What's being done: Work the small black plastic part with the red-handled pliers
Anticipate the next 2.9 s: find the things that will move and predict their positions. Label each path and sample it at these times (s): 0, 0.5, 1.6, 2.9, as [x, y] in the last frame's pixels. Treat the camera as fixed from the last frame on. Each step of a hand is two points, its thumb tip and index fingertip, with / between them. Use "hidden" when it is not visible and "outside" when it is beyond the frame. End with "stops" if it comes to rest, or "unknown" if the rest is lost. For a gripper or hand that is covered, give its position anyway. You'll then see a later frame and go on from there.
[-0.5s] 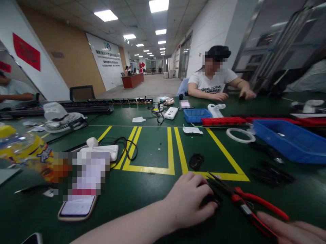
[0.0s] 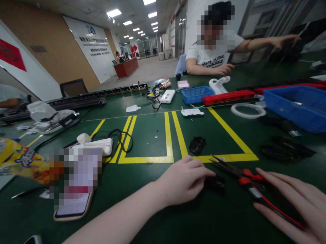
red-handled needle-nose pliers: [252, 184] [252, 184] [267, 188] [299, 199]
small black plastic part: [214, 182] [214, 175] [210, 173] [206, 177]
left hand: [204, 180]/[216, 177] [207, 181]/[215, 180] [204, 175]/[211, 175] [212, 186]/[213, 171]

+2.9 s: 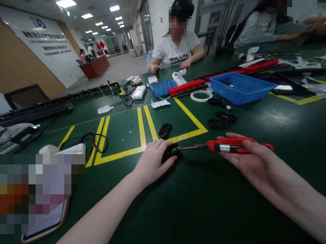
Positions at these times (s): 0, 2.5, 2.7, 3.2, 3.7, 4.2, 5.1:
red-handled needle-nose pliers: [220, 146] hidden [219, 160] [215, 159] [220, 160] [223, 162] [219, 159]
small black plastic part: [171, 151] [175, 164] [175, 163] [176, 166] stops
left hand: [175, 156]/[176, 145] [185, 175]/[186, 157] [186, 174]/[183, 160] [188, 173]/[185, 162] [189, 173]/[193, 157] [189, 173]/[194, 158] [189, 174]/[190, 157]

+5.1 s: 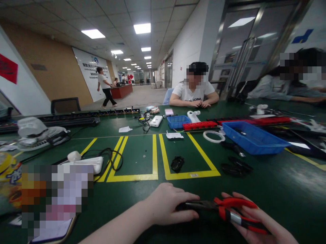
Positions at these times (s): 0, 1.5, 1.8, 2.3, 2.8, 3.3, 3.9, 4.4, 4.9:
left hand: [198, 219]/[200, 199] [193, 213]/[198, 192] [194, 215]/[195, 191] [194, 217]/[194, 197] [194, 216]/[194, 197] [193, 217]/[193, 198] [195, 222]/[197, 199] [195, 223]/[196, 198] [197, 223]/[179, 208]
right hand: [237, 203]/[233, 192] [240, 202]/[230, 189] [237, 200]/[231, 189] [238, 201]/[231, 188] [236, 202]/[230, 189] [236, 207]/[228, 190] [241, 210]/[230, 191] [241, 216]/[229, 192] [242, 214]/[230, 190]

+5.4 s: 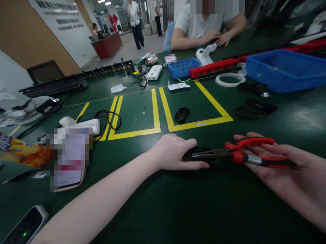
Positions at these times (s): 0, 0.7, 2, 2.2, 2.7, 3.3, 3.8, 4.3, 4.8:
right hand: [266, 151]/[253, 133] [262, 153]/[250, 133] [266, 151]/[254, 133] [266, 150]/[253, 133] [264, 148]/[249, 133] [259, 151]/[248, 134] [258, 149]/[248, 133] [260, 151]/[251, 134] [259, 153]/[247, 134]

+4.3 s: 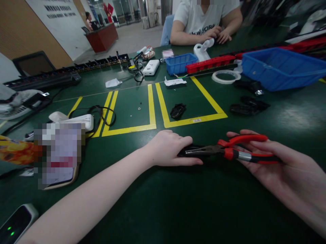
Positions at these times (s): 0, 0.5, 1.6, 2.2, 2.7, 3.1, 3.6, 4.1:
right hand: [251, 146]/[244, 130] [250, 148]/[241, 130] [252, 146]/[241, 129] [253, 146]/[244, 128] [257, 146]/[245, 129] [258, 146]/[246, 128] [253, 142]/[246, 127] [249, 147]/[242, 130]

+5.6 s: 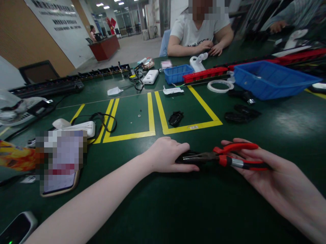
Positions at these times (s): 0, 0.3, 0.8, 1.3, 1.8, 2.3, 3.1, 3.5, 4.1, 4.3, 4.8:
red-handled needle-nose pliers: [230, 157] [231, 156] [227, 158] [232, 155] [241, 149] [235, 154] [232, 152] [231, 153] [234, 152] [235, 152] [231, 153]
left hand: [199, 170]/[183, 157] [199, 170]/[183, 158] [199, 172]/[183, 157] [199, 171]/[182, 157] [199, 171]/[182, 156] [199, 169]/[183, 156] [198, 168]/[187, 153] stops
right hand: [241, 154]/[234, 136] [243, 153]/[236, 136] [241, 155]/[233, 138] [249, 152]/[237, 137] [260, 146]/[247, 133] [253, 151]/[240, 136] [250, 151]/[238, 134] [249, 152]/[237, 136] [251, 150]/[239, 134] [250, 150]/[239, 135] [248, 151]/[236, 135]

